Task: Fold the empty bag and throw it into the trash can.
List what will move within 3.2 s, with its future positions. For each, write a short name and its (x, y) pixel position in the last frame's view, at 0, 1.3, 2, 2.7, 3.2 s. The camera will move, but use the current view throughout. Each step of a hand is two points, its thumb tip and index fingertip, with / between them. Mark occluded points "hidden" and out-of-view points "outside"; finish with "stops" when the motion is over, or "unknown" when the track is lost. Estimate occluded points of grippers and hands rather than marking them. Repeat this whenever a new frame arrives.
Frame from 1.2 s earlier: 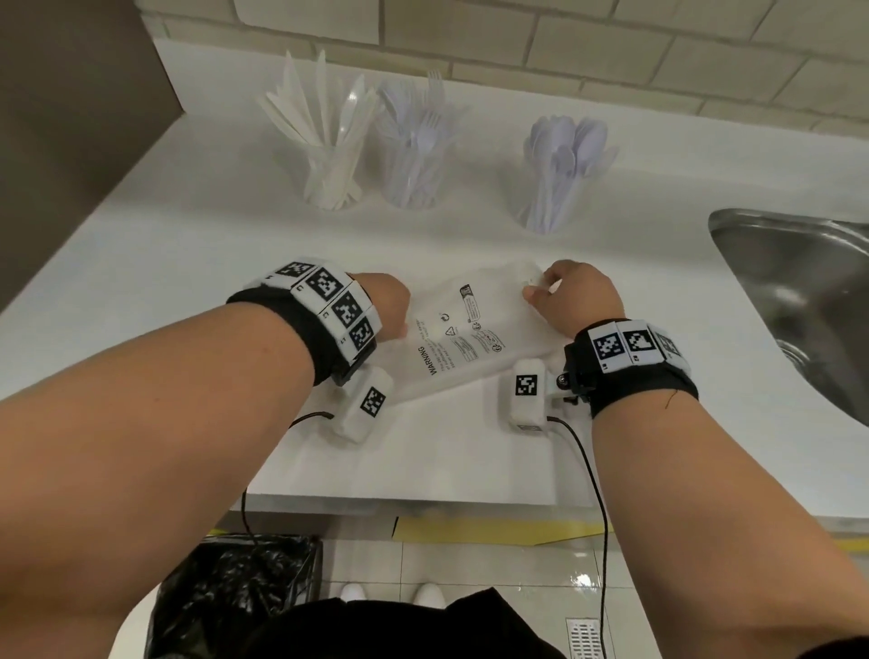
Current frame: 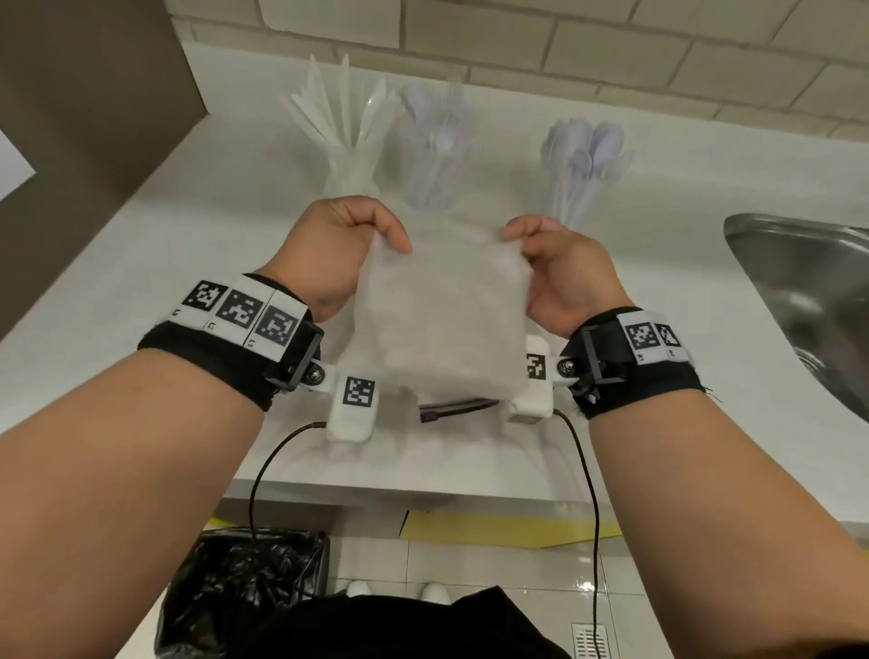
translucent white plastic bag: (445, 312) (433, 275) (317, 333) hidden hidden
left hand: (377, 251)/(411, 247) (362, 258)/(389, 253) (264, 381)/(256, 346) unknown
right hand: (515, 248)/(507, 234) (495, 242)/(475, 249) (444, 313)/(427, 261) unknown

